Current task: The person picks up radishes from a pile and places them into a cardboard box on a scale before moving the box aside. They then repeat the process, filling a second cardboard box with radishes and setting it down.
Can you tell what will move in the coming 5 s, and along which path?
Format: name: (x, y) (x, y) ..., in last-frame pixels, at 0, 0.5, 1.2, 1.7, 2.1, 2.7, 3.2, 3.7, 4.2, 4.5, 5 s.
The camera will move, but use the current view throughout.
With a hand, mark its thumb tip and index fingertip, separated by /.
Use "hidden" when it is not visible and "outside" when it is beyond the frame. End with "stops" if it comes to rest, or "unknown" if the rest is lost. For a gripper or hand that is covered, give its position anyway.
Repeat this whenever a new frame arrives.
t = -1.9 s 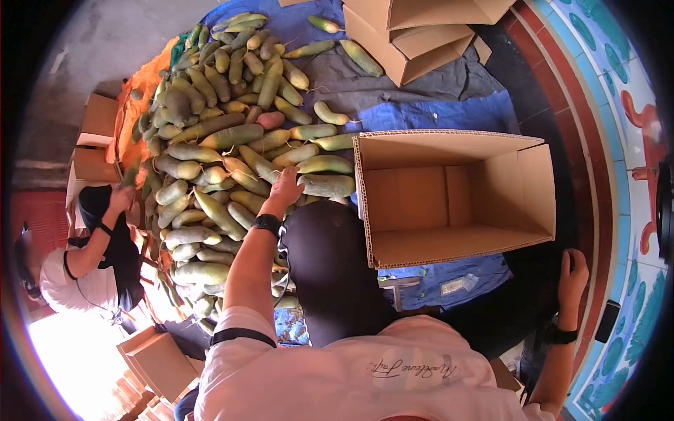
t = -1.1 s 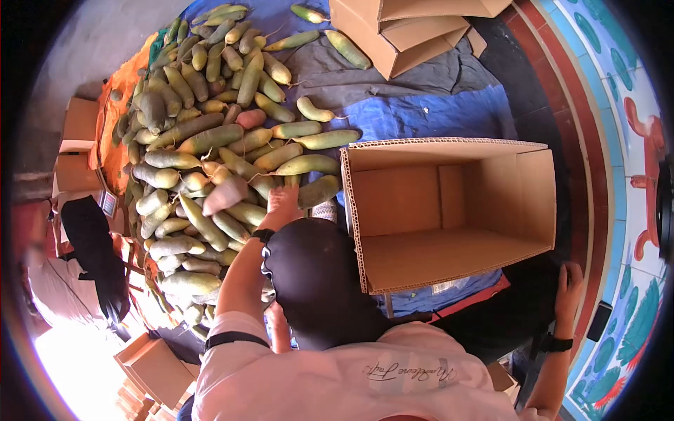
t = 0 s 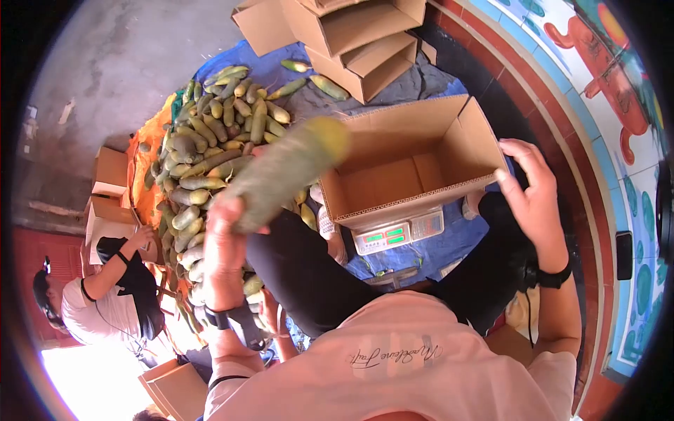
thick dark green radish: (286, 172) (408, 176) (396, 167) (398, 178) (408, 169) stops
pinkish radish: (306, 189) (306, 189) (306, 189) (306, 189) (306, 189) (306, 189) (330, 197) (317, 197) (264, 145) (394, 154) (397, 138)
left hand: (230, 202)/(246, 184) (333, 166)/(331, 151) (342, 183)/(326, 149) (344, 181)/(327, 150) (342, 174)/(323, 142) (289, 177)/(288, 168) (324, 204)/(331, 187) (316, 208)/(306, 193) (258, 151)/(254, 133) (381, 168)/(374, 135) (385, 145)/(380, 120)
right hand: (505, 173)/(507, 147) (435, 204)/(434, 147) (389, 163)/(403, 148) (398, 163)/(395, 159) (429, 148)/(424, 139) (536, 183)/(535, 180) (539, 183)/(539, 184) (541, 185)/(541, 186) (534, 180)/(534, 179) (500, 162)/(497, 150) (404, 149)/(401, 121)

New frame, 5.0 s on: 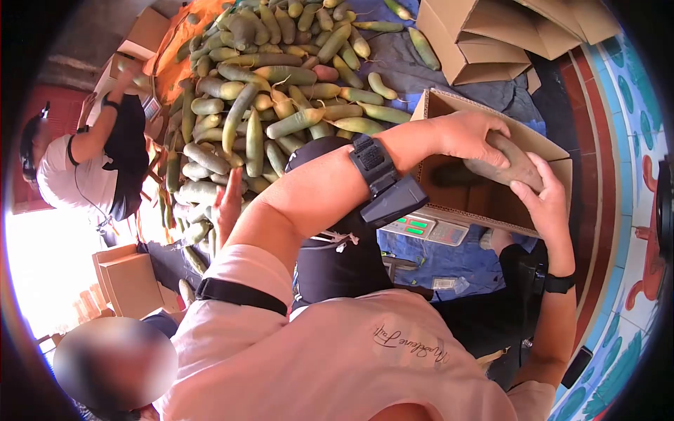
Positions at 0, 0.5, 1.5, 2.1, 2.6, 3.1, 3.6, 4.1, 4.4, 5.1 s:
pinkish radish: (505, 163) (494, 203) (453, 194) stops
green radish with pale tip: (295, 122) (295, 122) (295, 122) (307, 128) (330, 80) (463, 158) (423, 172) (420, 178) stops
left hand: (503, 169)/(503, 136) (489, 131)/(482, 118) (325, 25)/(329, 27) (294, 148)/(287, 130) (323, 110)/(316, 102) (482, 173)/(473, 146) (447, 167)/(449, 158) (334, 81)/(330, 81) (276, 156)/(268, 152) (291, 163)/(290, 177)
right hand: (514, 184)/(524, 154) (508, 201)/(514, 194) (567, 279)/(570, 272) (567, 275)/(568, 270) (569, 271)/(570, 269) (571, 282)/(573, 280) (571, 287)/(572, 285) (570, 283)/(570, 280) (568, 280)/(569, 276) (568, 275)/(568, 274)

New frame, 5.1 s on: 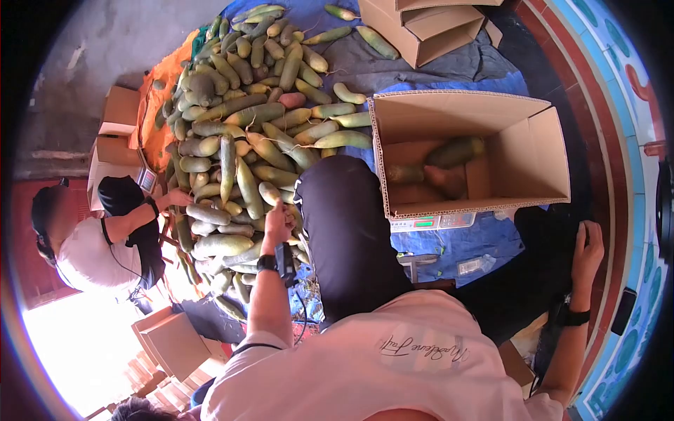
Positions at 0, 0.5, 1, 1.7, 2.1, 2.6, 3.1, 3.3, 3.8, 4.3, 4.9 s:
green radish with yellow end and long root: (273, 197) (262, 135) (456, 152) (449, 161) stops
long slender green radish: (227, 166) (227, 166) (227, 166) hidden hidden (229, 187) (230, 180) (248, 111) (464, 151) (462, 180) (462, 180)
left hand: (282, 198)/(285, 210) (245, 190)/(254, 226) (478, 152)/(456, 184) (246, 123)/(250, 122) (237, 147)/(221, 130) (255, 161)/(254, 158) (215, 183)/(210, 175) (180, 159)/(167, 144) (456, 130)/(454, 120) (268, 128)/(268, 121) (265, 210)/(249, 202)
right hand: (585, 226)/(585, 224) (588, 231)/(589, 228) (593, 240)/(594, 237) (590, 235)/(590, 232) (586, 230)/(586, 228) (584, 225)/(584, 224) (588, 229)/(589, 228) (589, 234)/(591, 233) (594, 243)/(594, 243) (590, 240)/(591, 237) (585, 229)/(586, 226)

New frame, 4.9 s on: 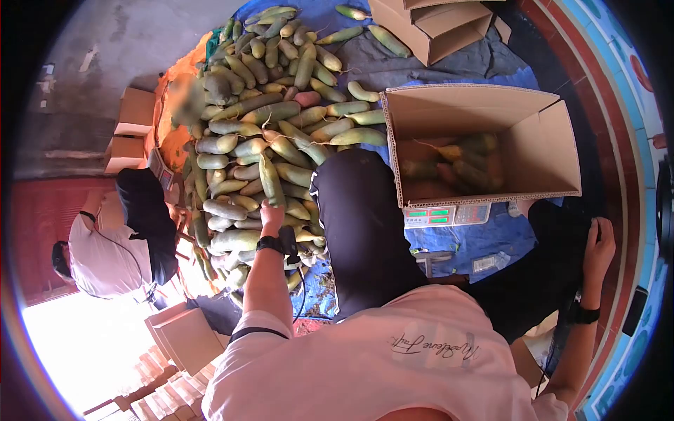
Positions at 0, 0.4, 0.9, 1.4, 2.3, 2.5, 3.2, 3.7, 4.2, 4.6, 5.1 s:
large tapered green radish: (272, 182) (275, 184) (277, 179) (398, 125) (445, 140) stops
long thick green radish: hidden hidden hidden hidden (291, 174) (291, 174) (291, 174) (293, 175) (262, 156) (355, 95) (463, 138)
left hand: (282, 206)/(265, 198) (293, 202)/(276, 203) (281, 190)/(289, 187) (387, 142)/(375, 124) (288, 142)/(289, 136) (275, 187)/(272, 189) (311, 192)/(311, 176) (324, 180)/(322, 179) (251, 161)/(229, 159) (308, 103)/(295, 86) (452, 135)/(450, 124)
right hand: (597, 223)/(598, 220) (592, 213)/(593, 211) (593, 215)/(595, 213) (601, 227)/(602, 224) (600, 230)/(601, 226) (600, 229)/(600, 225) (596, 222)/(596, 221) (595, 215)/(595, 216) (599, 223)/(599, 223) (604, 233)/(604, 233) (607, 241)/(608, 241)

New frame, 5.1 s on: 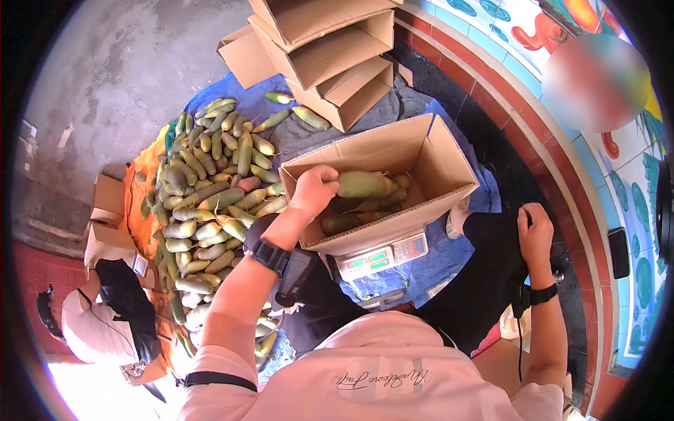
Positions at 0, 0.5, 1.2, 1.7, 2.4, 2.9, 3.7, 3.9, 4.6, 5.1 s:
long thick green radish: (364, 185) (365, 210) stops
long gray-green radish: hidden hidden (234, 315) (235, 316) (244, 308) (258, 303) (258, 286) (261, 304) (224, 206) (370, 187)
left hand: (338, 185)/(337, 177) (223, 211)/(224, 207) (262, 301)/(254, 296) (258, 305)/(257, 299) (216, 295)/(213, 296) (265, 292)/(255, 284) (256, 291)/(253, 281) (270, 312)/(263, 306) (214, 263)/(212, 254) (339, 198)/(331, 185)
right hand: (525, 210)/(527, 210) (522, 210)/(523, 210) (516, 208)/(517, 206) (510, 204)/(511, 202) (505, 201)/(507, 198) (515, 206)/(516, 202) (512, 206)/(513, 204) (510, 204)/(512, 202) (516, 208)/(518, 205) (520, 210)/(522, 207)

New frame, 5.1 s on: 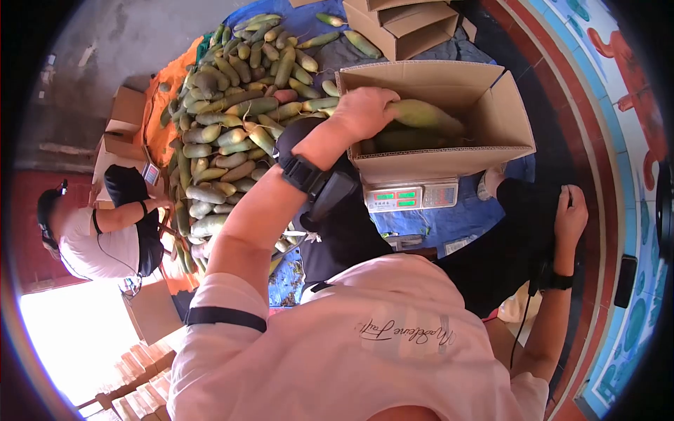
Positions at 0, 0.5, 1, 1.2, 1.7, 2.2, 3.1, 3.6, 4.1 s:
plump green radish with pointed root: (270, 176) (270, 176) (270, 176) (270, 176) (272, 173) (254, 173) (459, 122) (408, 123) (408, 123)
left hand: (400, 113)/(392, 100) (243, 179)/(244, 179) (292, 217)/(291, 214) (305, 201)/(303, 199) (298, 188)/(303, 196) (229, 173)/(232, 183) (462, 97)/(457, 117) (327, 80)/(334, 77) (278, 218)/(279, 218)
right hand: (567, 188)/(569, 187) (564, 186)/(565, 184) (559, 178)/(560, 176) (559, 176)/(562, 176) (555, 173)/(557, 172) (552, 169)/(554, 169) (563, 182)/(565, 180) (560, 178)/(560, 176) (556, 175)/(558, 173)

